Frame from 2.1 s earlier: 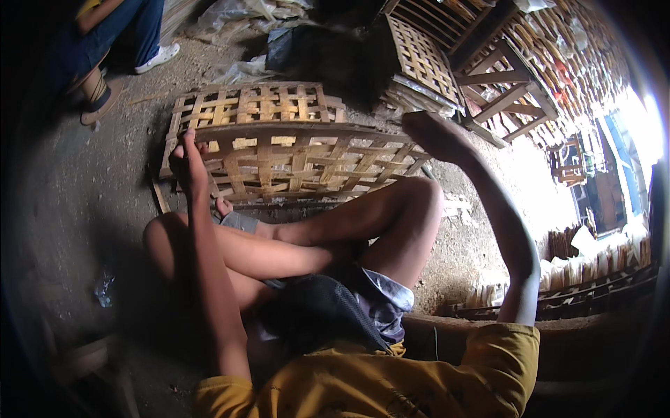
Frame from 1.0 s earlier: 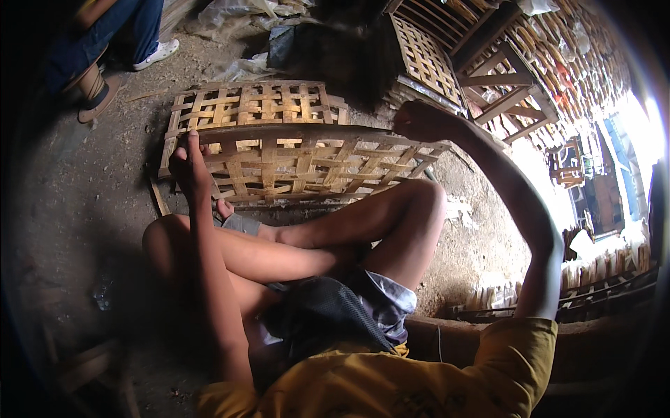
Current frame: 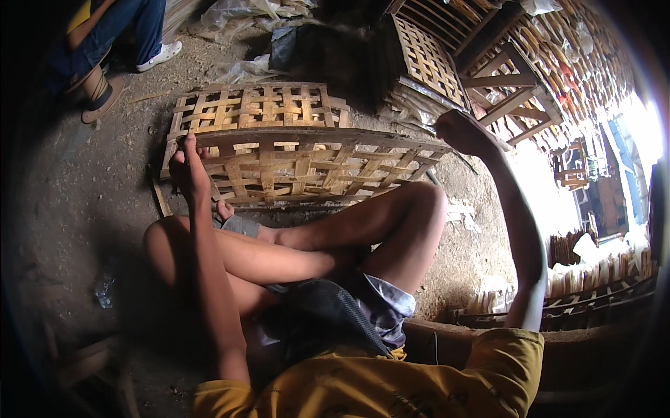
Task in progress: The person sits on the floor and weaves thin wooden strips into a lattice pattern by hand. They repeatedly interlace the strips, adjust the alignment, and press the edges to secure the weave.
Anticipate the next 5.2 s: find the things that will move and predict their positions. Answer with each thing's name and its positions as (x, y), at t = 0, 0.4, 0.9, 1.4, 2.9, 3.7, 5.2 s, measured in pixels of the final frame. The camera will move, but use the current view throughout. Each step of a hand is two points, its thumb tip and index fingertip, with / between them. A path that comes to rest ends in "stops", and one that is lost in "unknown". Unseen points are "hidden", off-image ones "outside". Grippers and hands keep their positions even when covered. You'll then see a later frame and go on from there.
right hand: (436, 129)/(440, 134) (409, 138)/(416, 142) (401, 138)/(405, 145) (419, 142)/(416, 145) (402, 135)/(394, 127) (408, 135)/(403, 129) (418, 130)/(413, 125)

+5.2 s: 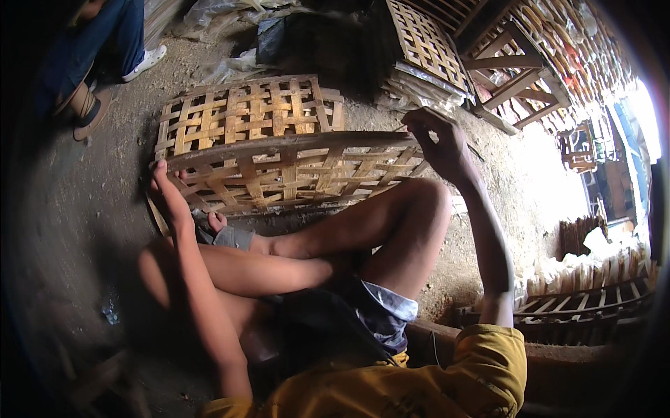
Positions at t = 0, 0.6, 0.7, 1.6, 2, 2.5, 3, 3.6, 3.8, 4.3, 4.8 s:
small thin wood sliver: hidden hidden hidden hidden hidden hidden hidden (480, 135) (455, 132) (437, 134) (439, 134)
left hand: (158, 159)/(170, 161) (141, 173)/(150, 171) (143, 173)/(151, 170) (146, 167)/(156, 167) (148, 168)/(158, 168) (148, 166)/(156, 168) (146, 166)/(158, 166) (145, 163)/(159, 169) (149, 165)/(162, 171) stops
right hand: (415, 125)/(409, 120) (416, 137)/(408, 127) (430, 136)/(424, 128) (420, 127)/(417, 120) (426, 126)/(423, 122) (416, 128)/(413, 123) (427, 138)/(420, 129) (489, 136)/(485, 129) (468, 136)/(462, 127) (451, 136)/(444, 127) (452, 133)/(445, 129)

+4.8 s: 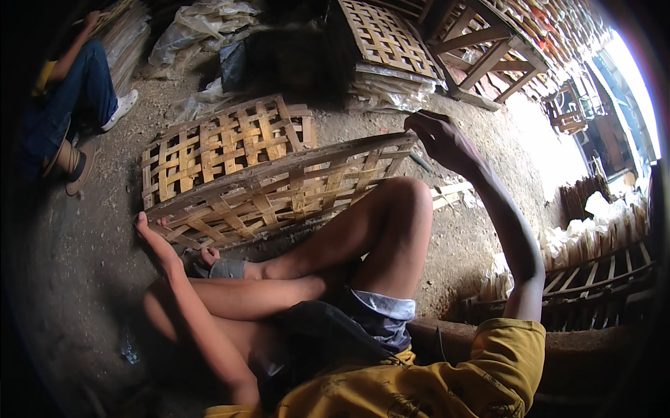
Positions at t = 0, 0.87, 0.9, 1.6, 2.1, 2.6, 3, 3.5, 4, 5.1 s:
woven bamboo lattice panel: (280, 194) (275, 194) (276, 191) (267, 179) (267, 181) (265, 182) (264, 183) (267, 183) stops
small thin wood sliver: (404, 132) (385, 116) (382, 115) (315, 135) (292, 141) (272, 137) (257, 143) (212, 166) (242, 151) (247, 146)
left hand: (137, 214)/(152, 217) (144, 205)/(157, 203) (146, 205)/(155, 202) (180, 193)/(181, 196) (179, 193)/(180, 198) (181, 195)/(181, 203) (181, 198)/(179, 203) (180, 200)/(179, 202) (184, 198)/(174, 206) (187, 195)/(181, 203)
right hand: (417, 127)/(409, 125) (401, 113)/(395, 101) (394, 117)/(389, 105) (325, 144)/(320, 134) (300, 149)/(293, 143) (283, 146)/(276, 135) (260, 156)/(258, 145) (220, 176)/(217, 166) (248, 155)/(243, 149) (259, 155)/(254, 149)

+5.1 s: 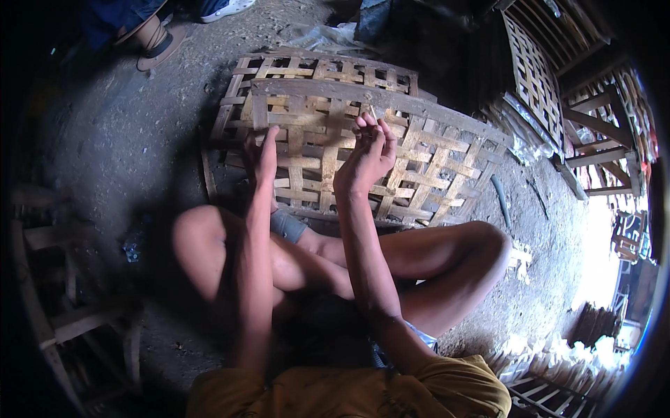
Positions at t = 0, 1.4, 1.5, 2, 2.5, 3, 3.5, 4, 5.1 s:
small thin wood sliver: (373, 113) (365, 106) (368, 107) (366, 109) (365, 111) (352, 103) stops
left hand: (276, 127)/(263, 130) (276, 129)/(252, 130) (277, 128)/(253, 130) (278, 124)/(263, 120) (287, 122)/(269, 122) stops
right hand: (382, 130)/(379, 120) (368, 113)/(365, 105) (369, 112)/(367, 104) (360, 116)/(352, 115) (366, 115)/(361, 112) (351, 110)/(345, 108) (357, 118)/(350, 119) (354, 113)/(350, 113) (354, 110)/(353, 105)

